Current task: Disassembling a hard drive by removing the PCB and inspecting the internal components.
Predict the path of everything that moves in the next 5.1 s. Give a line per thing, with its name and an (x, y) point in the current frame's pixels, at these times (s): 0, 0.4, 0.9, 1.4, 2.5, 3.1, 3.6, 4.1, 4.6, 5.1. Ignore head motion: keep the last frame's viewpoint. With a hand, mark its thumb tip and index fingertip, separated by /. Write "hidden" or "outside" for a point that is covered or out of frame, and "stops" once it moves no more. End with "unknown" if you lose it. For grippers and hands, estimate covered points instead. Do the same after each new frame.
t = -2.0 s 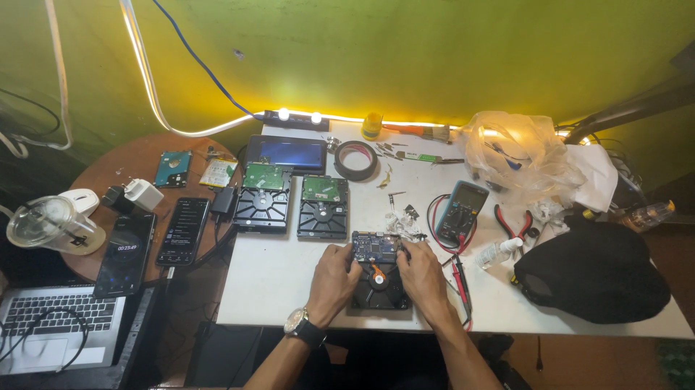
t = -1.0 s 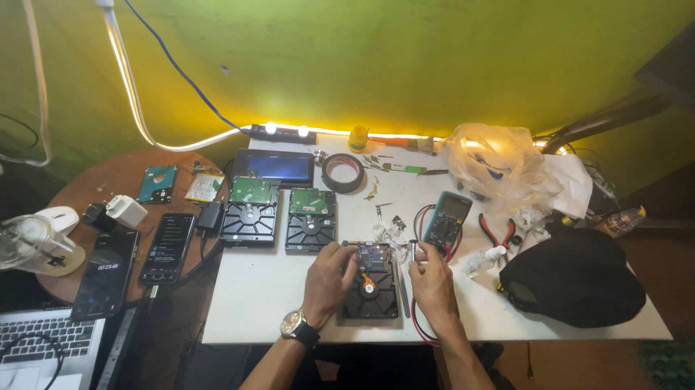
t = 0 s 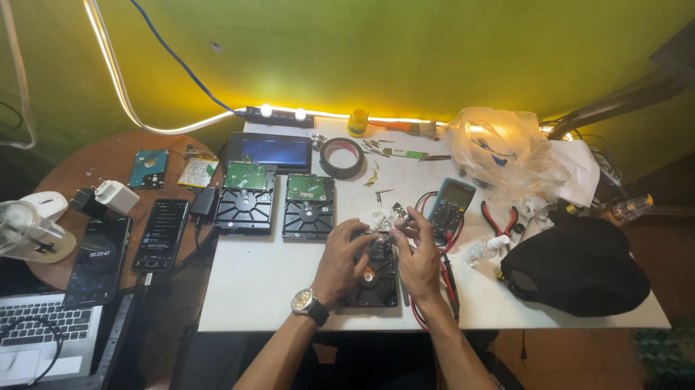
left hand: (364, 250)/(377, 237) (365, 248)/(375, 235) (354, 244)/(370, 230) (377, 241)/(387, 230) (369, 234)/(373, 225) (346, 245)/(348, 230) stops
right hand: (399, 233)/(411, 208) (390, 238)/(398, 213) (386, 236)/(394, 211) (384, 235)/(390, 218) (384, 235)/(390, 213) (383, 240)/(392, 210) (385, 240)/(394, 212) (382, 242)/(393, 211) (386, 239)/(396, 208) (386, 237)/(398, 207)

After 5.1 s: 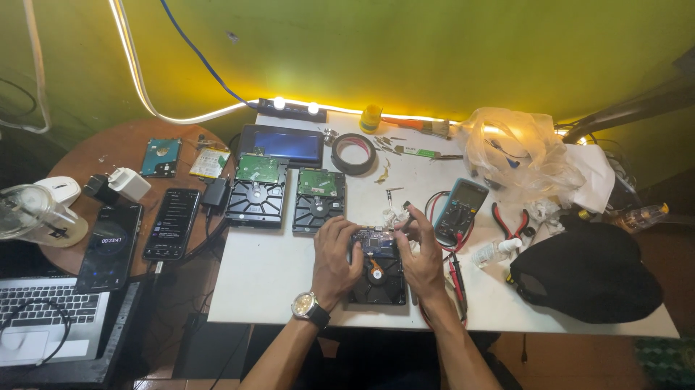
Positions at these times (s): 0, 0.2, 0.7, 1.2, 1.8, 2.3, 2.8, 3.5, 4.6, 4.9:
small precision screwdriver: (403, 226) (408, 226) (410, 224) (405, 214) (435, 220) (399, 217) (395, 217) (397, 213) (405, 212) (397, 218)
left hand: (356, 243)/(360, 228) (357, 243)/(360, 229) (384, 248)/(380, 233) (363, 227)/(364, 223) (365, 205)/(366, 204) (376, 231)/(378, 221) (385, 239)/(384, 226) (384, 237)/(385, 225) (398, 226)/(398, 215) (389, 230)/(395, 217)
right hand: (399, 234)/(412, 204) (406, 235)/(422, 202) (408, 233)/(438, 198) (402, 222)/(433, 191) (429, 227)/(461, 200) (398, 225)/(419, 200) (393, 224)/(407, 200) (392, 219)/(399, 193) (395, 211)/(397, 194) (399, 210)/(397, 188)

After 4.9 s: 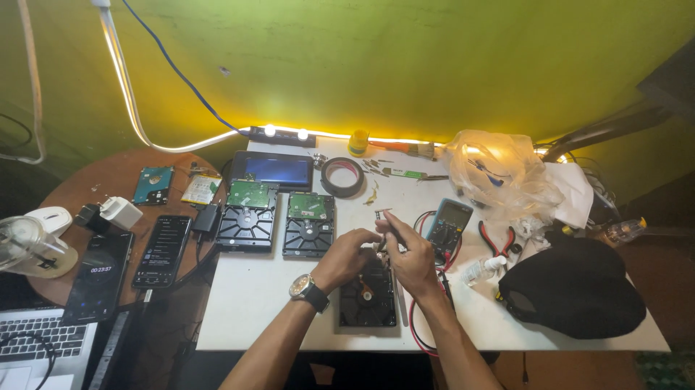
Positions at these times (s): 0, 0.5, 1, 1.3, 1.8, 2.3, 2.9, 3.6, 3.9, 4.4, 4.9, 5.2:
small precision screwdriver: (383, 241) (385, 236) (383, 238) (384, 240) (405, 244) (405, 244) (410, 250) (395, 245) (370, 246) (373, 246) (395, 252) (381, 247)
left hand: (377, 252)/(382, 239) (378, 255)/(383, 243) (377, 255)/(378, 246) (368, 250)/(377, 242) (375, 252)/(373, 250) (374, 253)/(372, 250) (361, 225)/(358, 223) (344, 226)/(351, 219) (338, 254)/(353, 235) (333, 260)/(347, 244) stops
right hand: (385, 232)/(383, 211) (385, 236)/(383, 211) (385, 236)/(380, 213) (390, 233)/(390, 210) (417, 236)/(422, 211) (415, 238)/(423, 215) (421, 245)/(430, 223) (402, 243)/(416, 220) (379, 244)/(391, 217) (379, 246)/(387, 219) (398, 251)/(414, 228) (379, 252)/(397, 221)

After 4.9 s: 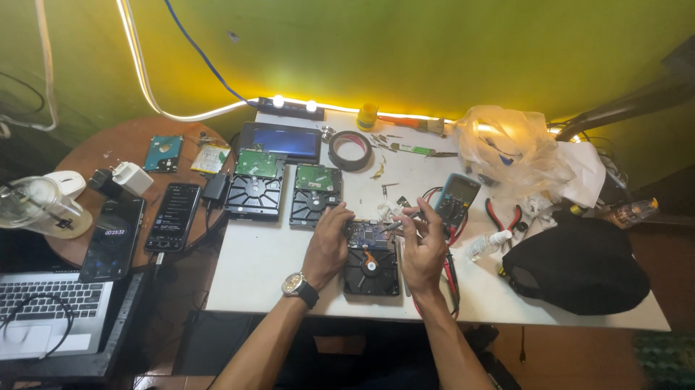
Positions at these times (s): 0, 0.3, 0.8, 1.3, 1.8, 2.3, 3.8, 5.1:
small precision screwdriver: (402, 222) (388, 217) (361, 219) (355, 216) (349, 216) (352, 213) (346, 211) (349, 204)
left hand: (339, 232)/(354, 216) (335, 230)/(350, 217) (329, 228)/(342, 225) (327, 229)/(341, 224) (327, 227)/(341, 224) (338, 223)/(347, 214) (356, 247)/(339, 205) (354, 216)/(351, 206)
right hand: (405, 221)/(422, 199) (386, 222)/(405, 192) (362, 227)/(372, 196) (357, 220)/(365, 190) (348, 218)/(348, 193) (349, 215)/(350, 192) (345, 219)/(347, 188) (347, 204)/(342, 187)

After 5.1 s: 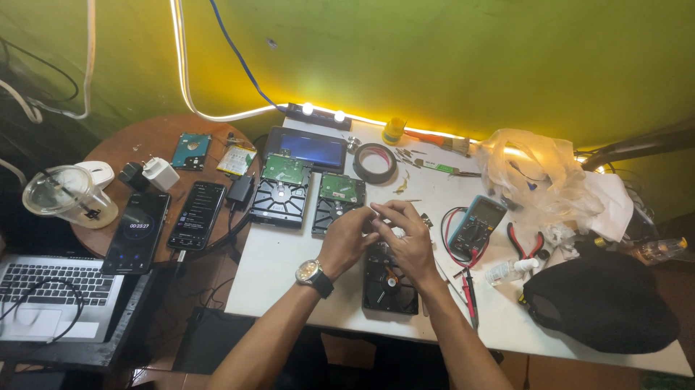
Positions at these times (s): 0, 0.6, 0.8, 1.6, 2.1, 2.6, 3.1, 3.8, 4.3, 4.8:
small precision screwdriver: (379, 220) (382, 219) (385, 219) (381, 226) (388, 224) (418, 221) (422, 224) (381, 241) (373, 243) (375, 242)
left hand: (380, 232)/(378, 221) (383, 234)/(379, 208) (381, 238)/(385, 208) (355, 233)/(370, 215) (361, 237)/(373, 221) (373, 213)/(377, 205) (376, 215)/(382, 207) (371, 267)/(373, 251) stops
right hand: (377, 220)/(374, 202) (375, 220)/(376, 200) (382, 218)/(381, 198) (375, 227)/(379, 202) (395, 223)/(400, 191) (430, 220)/(446, 193) (431, 226)/(455, 198) (383, 250)/(387, 227) (376, 251)/(378, 228) (376, 250)/(382, 230)

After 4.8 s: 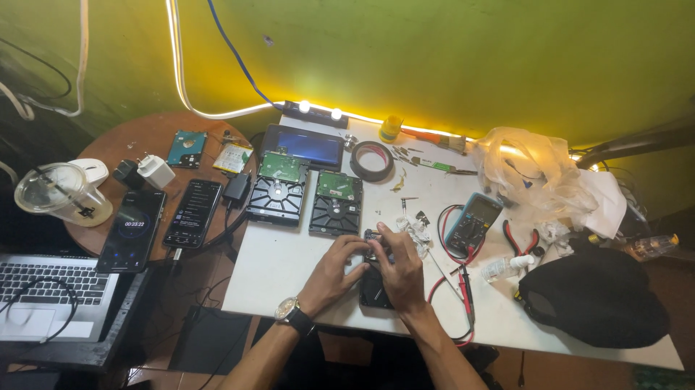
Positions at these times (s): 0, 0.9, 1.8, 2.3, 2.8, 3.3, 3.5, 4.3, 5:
small precision screwdriver: (372, 237) (370, 237) (371, 237) (375, 240) (381, 241) (381, 241) (382, 239) (385, 240) (447, 261)
left hand: (370, 264)/(370, 247) (367, 265)/(365, 237) (368, 263)/(364, 235) (372, 254)/(373, 228) (383, 244)/(381, 234) (379, 247)/(381, 233) (377, 249)/(377, 237) (363, 257)/(368, 247) (374, 215)/(379, 213)
right hand: (373, 245)/(379, 225) (370, 251)/(376, 230) (369, 248)/(374, 222) (373, 249)/(375, 222) (372, 239)/(373, 222) (373, 238)/(371, 220) (379, 238)/(379, 215) (396, 236)/(397, 210) (457, 244)/(476, 233)

